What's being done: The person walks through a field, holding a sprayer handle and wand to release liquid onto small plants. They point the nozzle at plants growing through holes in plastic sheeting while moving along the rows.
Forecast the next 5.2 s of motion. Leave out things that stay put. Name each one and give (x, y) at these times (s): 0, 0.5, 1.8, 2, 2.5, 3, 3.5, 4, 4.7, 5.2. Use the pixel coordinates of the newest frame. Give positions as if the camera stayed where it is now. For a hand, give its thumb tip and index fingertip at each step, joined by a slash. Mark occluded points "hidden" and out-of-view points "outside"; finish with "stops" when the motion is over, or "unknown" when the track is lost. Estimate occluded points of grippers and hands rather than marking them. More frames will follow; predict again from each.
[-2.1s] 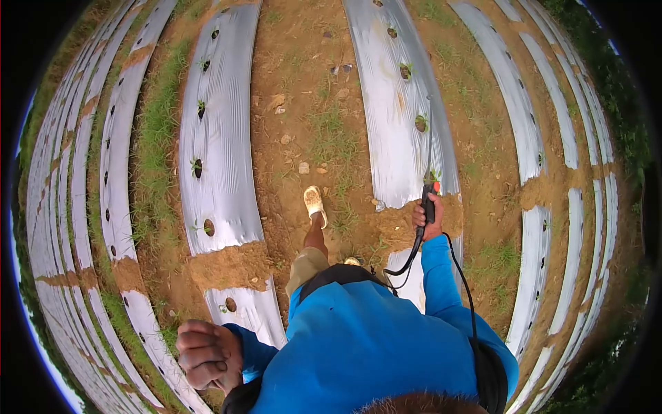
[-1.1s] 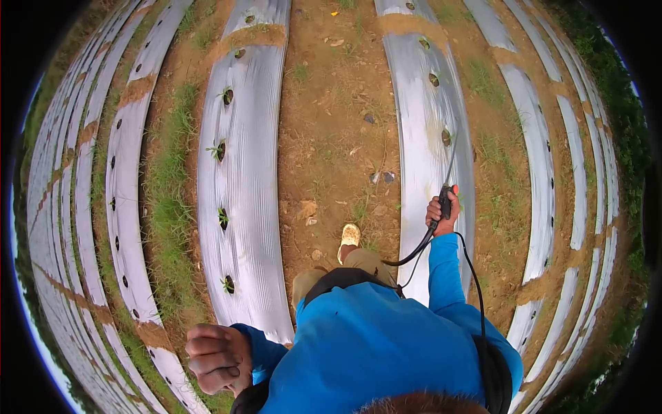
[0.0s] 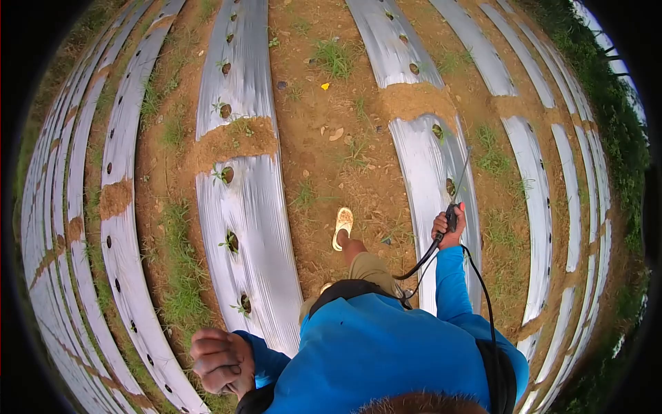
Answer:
sprayer wand with black handle and orange trigger: (452, 207) (424, 87) outside outside outside outside outside outside outside outside
left hand: (231, 360)/(237, 367) (238, 17)/(230, 44) outside outside outside outside outside outside outside outside
right hand: (458, 207)/(447, 216) (430, 88)/(420, 95) outside outside outside outside outside outside outside outside

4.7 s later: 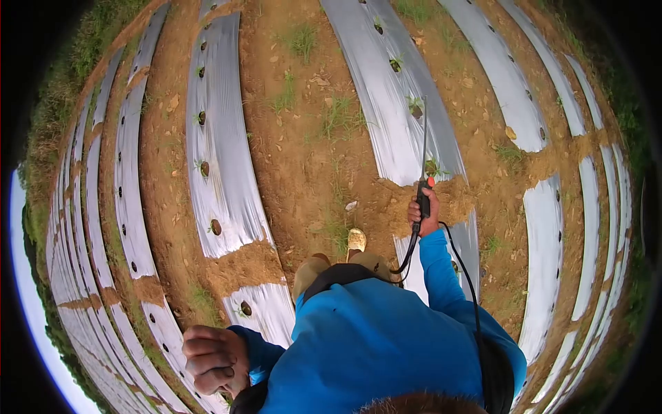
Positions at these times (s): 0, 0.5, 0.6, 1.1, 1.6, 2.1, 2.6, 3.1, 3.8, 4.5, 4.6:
sprayer wand with black handle and orange trigger: (424, 183) (397, 92) (387, 76) (350, 8) outside outside outside outside outside outside outside
left hand: (232, 385)/(231, 373) (182, 103)/(183, 118) (181, 59)/(184, 72) outside outside outside outside outside outside outside outside
right hand: (426, 189)/(417, 200) (401, 99)/(393, 108) (390, 81)/(383, 89) (352, 9)/(346, 14) outside outside outside outside outside outside outside

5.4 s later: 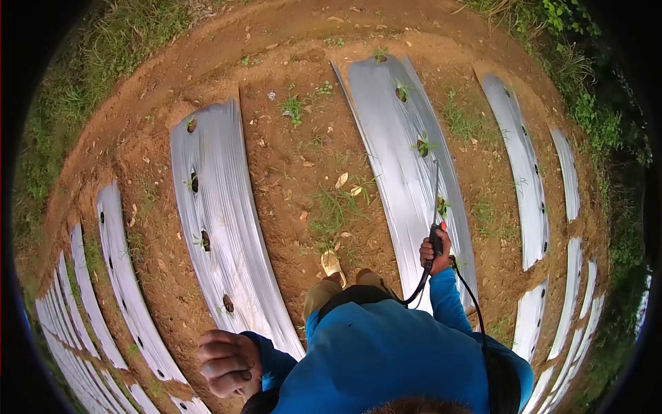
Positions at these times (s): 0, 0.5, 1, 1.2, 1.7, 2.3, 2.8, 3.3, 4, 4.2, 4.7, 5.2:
sprayer wand with black handle and orange trigger: (435, 228) (395, 110) (371, 42) (372, 35) (388, 21) (403, 3) outside outside (511, 23) (513, 27) (542, 43) (556, 63)
left hand: (250, 377)/(246, 376) (191, 127)/(184, 136) outside outside outside outside outside outside outside outside (505, 18)/(503, 18) (515, 31)/(511, 30)
right hand: (439, 230)/(430, 241) (396, 114)/(390, 124) (370, 45)/(365, 52) (373, 36)/(365, 43) (389, 20)/(380, 26) (399, 2)/(392, 5) outside outside (511, 23)/(506, 20) (513, 27)/(509, 23) (543, 44)/(539, 39) (556, 61)/(552, 58)

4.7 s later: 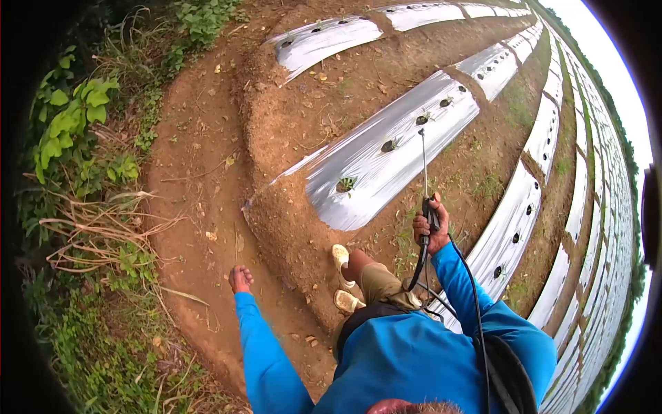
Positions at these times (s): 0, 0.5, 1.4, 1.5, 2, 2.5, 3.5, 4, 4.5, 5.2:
sprayer wand with black handle and orange trigger: (427, 202) (377, 120) (377, 49) (378, 43) (394, 34) (411, 14) (454, 17) (460, 19) (480, 27) (511, 43)
left hand: (237, 264)/(242, 267) (238, 221)/(240, 229) (257, 58)/(257, 64) (266, 49)/(266, 54) (282, 48)/(281, 49) (321, 28)/(320, 29) (383, 8)/(382, 9) (406, 15)/(404, 15) (430, 18)/(429, 18) (473, 46)/(471, 46)
right hand: (434, 200)/(428, 216) (376, 122)/(372, 135) (378, 49)/(367, 52) (379, 42)/(369, 46) (392, 34)/(385, 36) (409, 13)/(403, 15) (451, 16)/(447, 15) (457, 17)/(454, 16) (479, 25)/(476, 24) (512, 41)/(509, 41)

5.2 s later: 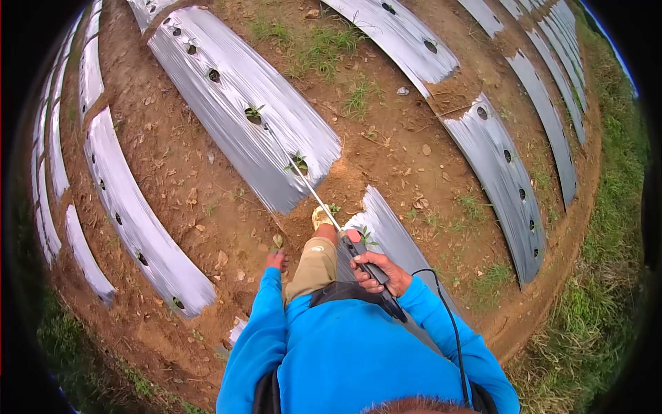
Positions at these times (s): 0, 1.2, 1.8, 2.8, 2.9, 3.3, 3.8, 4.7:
sprayer wand with black handle and orange trigger: (348, 238) (374, 15) outside outside outside outside outside hidden
left hand: (283, 249)/(285, 254) (336, 139)/(332, 144) (290, 18)/(294, 23) (244, 3)/(246, 9) (238, 3)/(240, 9) outside outside outside
right hand: (360, 258)/(359, 267) (391, 18)/(394, 26) outside outside outside outside outside unknown

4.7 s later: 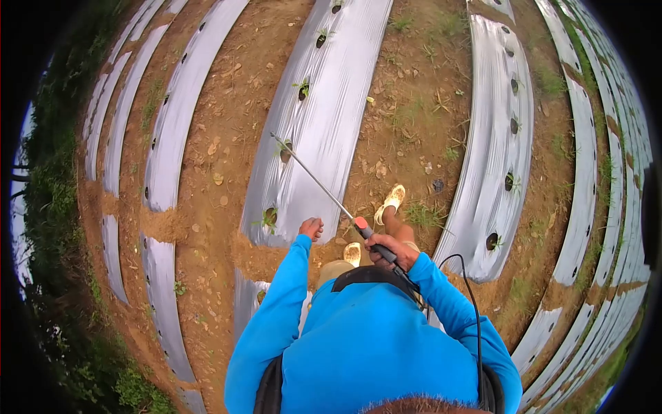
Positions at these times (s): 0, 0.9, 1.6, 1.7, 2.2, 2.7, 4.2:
sprayer wand with black handle and orange trigger: (359, 226) (414, 12) outside outside outside outside hidden
left hand: (320, 218)/(321, 224) (373, 87)/(371, 94) outside outside/(379, 2) outside outside outside
right hand: (371, 239)/(374, 248) (424, 17)/(425, 23) outside outside outside outside unknown

